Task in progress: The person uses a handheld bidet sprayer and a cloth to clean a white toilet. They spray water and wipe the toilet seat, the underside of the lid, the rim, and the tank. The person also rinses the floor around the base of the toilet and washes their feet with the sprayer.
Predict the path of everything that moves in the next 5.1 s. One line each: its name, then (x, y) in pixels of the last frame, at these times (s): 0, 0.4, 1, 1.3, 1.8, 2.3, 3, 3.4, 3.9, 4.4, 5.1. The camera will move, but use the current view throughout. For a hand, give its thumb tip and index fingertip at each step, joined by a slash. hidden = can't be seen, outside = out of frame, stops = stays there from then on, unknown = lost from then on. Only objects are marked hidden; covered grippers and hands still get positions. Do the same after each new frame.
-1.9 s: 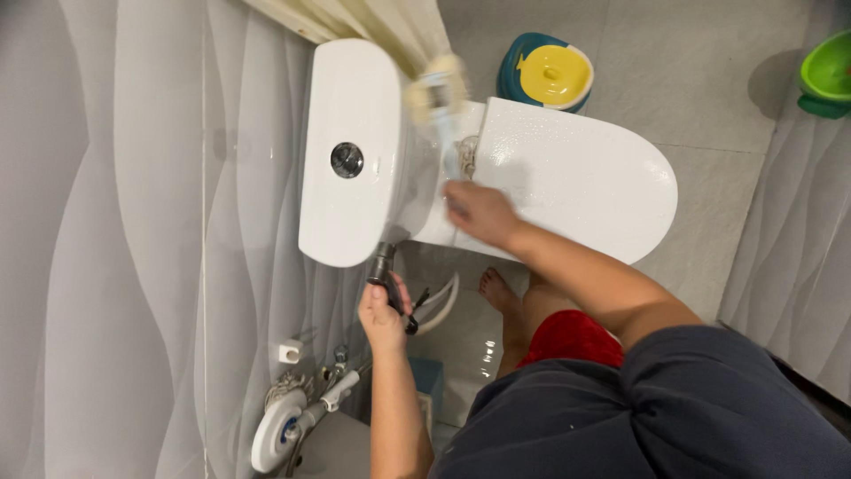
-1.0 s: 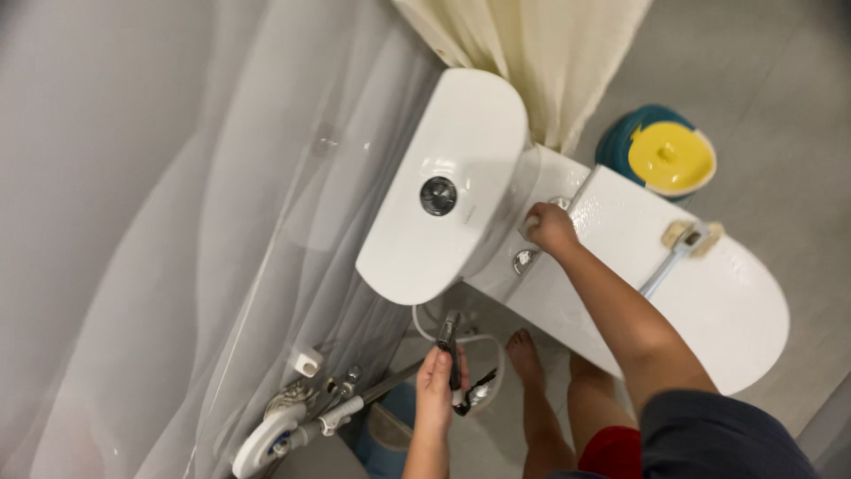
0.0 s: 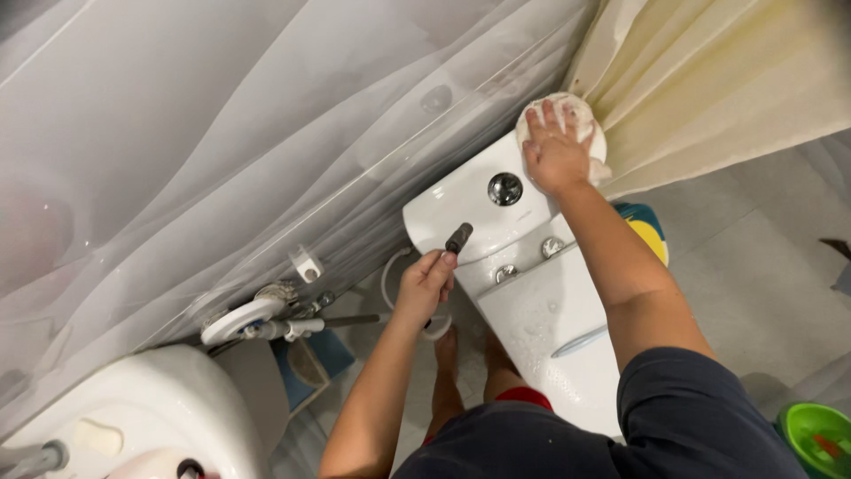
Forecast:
metal handheld bidet sprayer: (452, 249) (436, 237) (437, 234) (438, 229) (458, 225) (421, 226) (428, 225) (479, 193) (508, 175) (544, 173) (573, 189)
beige cleaning cloth: (560, 128) (510, 168) (474, 175) (505, 169) (554, 127) (559, 102) (443, 193) (501, 154) (557, 125) (606, 95) (604, 179)
left hand: (449, 257)/(455, 271) (438, 241)/(442, 260) (438, 240)/(442, 255) (437, 235)/(442, 254) (455, 228)/(462, 244) (416, 221)/(429, 235) (425, 223)/(433, 242) (479, 186)/(482, 208) (508, 174)/(507, 193) (548, 169)/(539, 187) (579, 183)/(568, 201)
right hand: (531, 149)/(532, 118) (478, 194)/(481, 159) (452, 199)/(460, 170) (500, 191)/(504, 167) (541, 152)/(540, 124) (539, 125)/(542, 90) (457, 222)/(440, 194) (501, 188)/(495, 152) (548, 156)/(547, 124) (609, 108)/(614, 90) (583, 187)/(599, 175)

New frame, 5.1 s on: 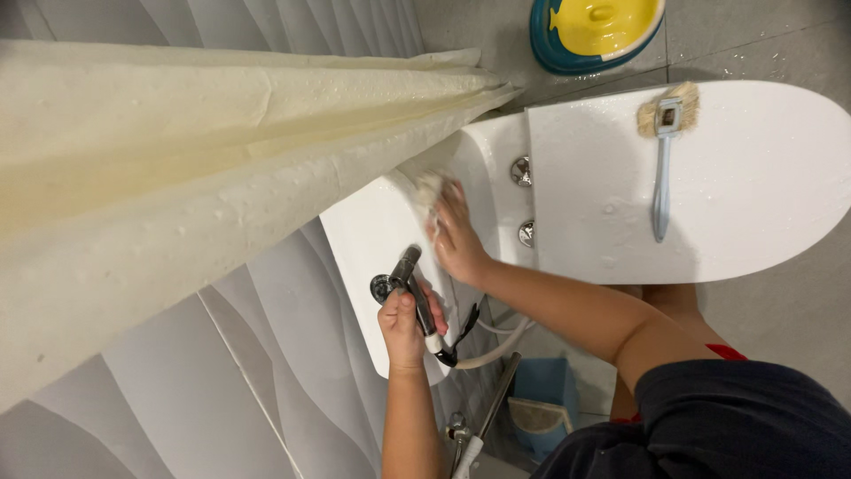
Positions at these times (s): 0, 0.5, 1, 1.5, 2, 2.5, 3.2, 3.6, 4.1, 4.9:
metal handheld bidet sprayer: (412, 290) (397, 283) (378, 295) (371, 307) (327, 331) (331, 410) outside outside outside outside
beige cleaning cloth: (429, 194) (445, 195) (455, 195) (462, 195) (428, 162) (343, 287) outside (378, 445) (394, 432) (409, 410)
left hand: (404, 295)/(429, 291) (385, 291)/(412, 278) (366, 308)/(393, 295) (356, 325)/(385, 305) (309, 359)/(346, 322) (334, 422)/(350, 403) outside outside outside outside
right hand: (429, 221)/(424, 187) (399, 160)/(390, 141) (408, 154)/(403, 140) (458, 211)/(462, 201) (428, 171)/(434, 155) (358, 292)/(354, 256) outside (407, 435)/(380, 431) (437, 434)/(416, 427) (416, 402)/(404, 397)

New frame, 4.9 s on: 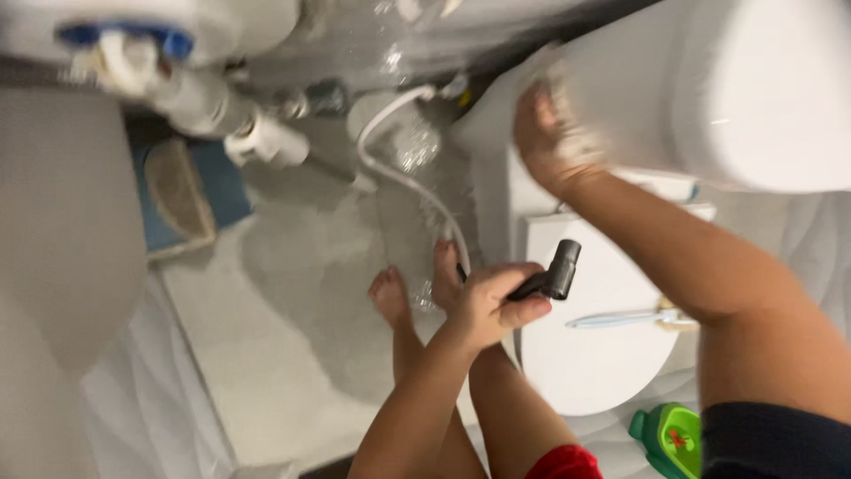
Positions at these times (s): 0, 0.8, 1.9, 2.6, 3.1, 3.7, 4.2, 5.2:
metal handheld bidet sprayer: (545, 281) (744, 272) (610, 341) (621, 355) (594, 338) (515, 337) (473, 351) (468, 353)
beige cleaning cloth: (564, 113) outside (694, 176) (637, 240) (672, 271) stops
left hand: (550, 302)/(544, 274) (752, 316)/(732, 275) (618, 368)/(602, 340) (628, 380)/(597, 361) (598, 358)/(585, 340) (521, 351)/(500, 339) (475, 366)/(462, 354) (468, 364)/(453, 351)
right hand: (540, 118)/(532, 91) (819, 165)/(826, 91) (659, 198)/(642, 171) (629, 232)/(632, 225) (563, 210)/(554, 204) (492, 279)/(486, 277) (462, 264)/(465, 258) (450, 309)/(451, 313)

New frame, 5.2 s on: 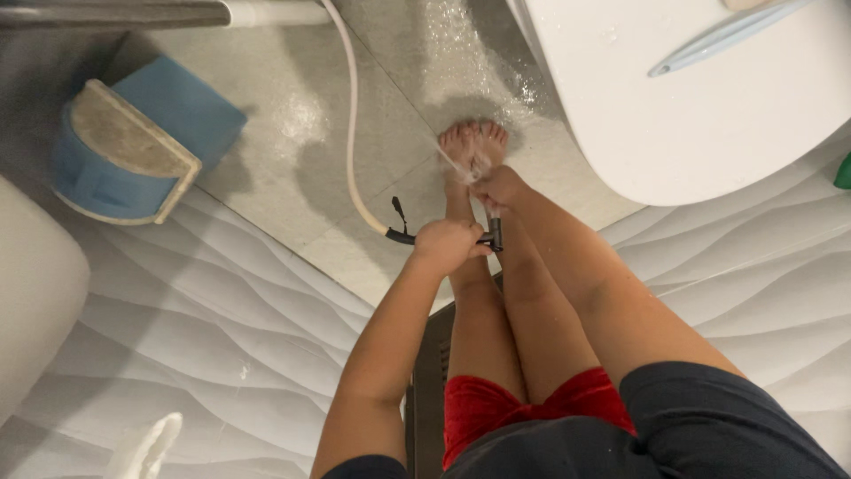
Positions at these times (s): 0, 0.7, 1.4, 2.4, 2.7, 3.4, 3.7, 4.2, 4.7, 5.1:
metal handheld bidet sprayer: (487, 238) (480, 251) (510, 248) (556, 172) (575, 116) outside outside outside outside outside
left hand: (488, 252)/(468, 240) (481, 265)/(464, 254) (510, 264)/(490, 245) (575, 176)/(552, 148) outside/(552, 13) outside outside outside outside outside
right hand: (475, 190)/(478, 194) (463, 146)/(471, 137) (500, 187)/(501, 184) (579, 189)/(538, 170) (586, 150)/(554, 96) outside outside outside outside outside

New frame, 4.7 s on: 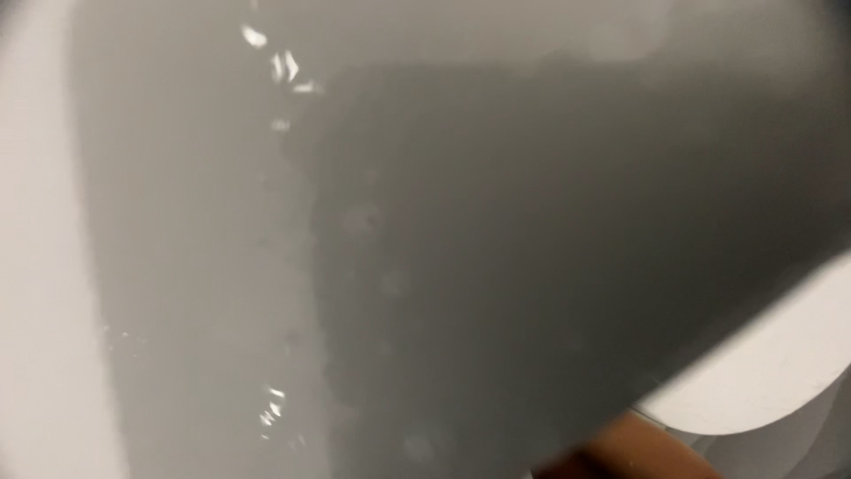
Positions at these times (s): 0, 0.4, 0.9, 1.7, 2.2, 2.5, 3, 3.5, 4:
metal handheld bidet sprayer: (504, 438) outside outside hidden hidden hidden hidden hidden hidden
left hand: (386, 236)/(380, 223) (404, 236)/(394, 217) outside outside unknown
right hand: (509, 385)/(508, 363) (542, 410)/(537, 388) outside unknown

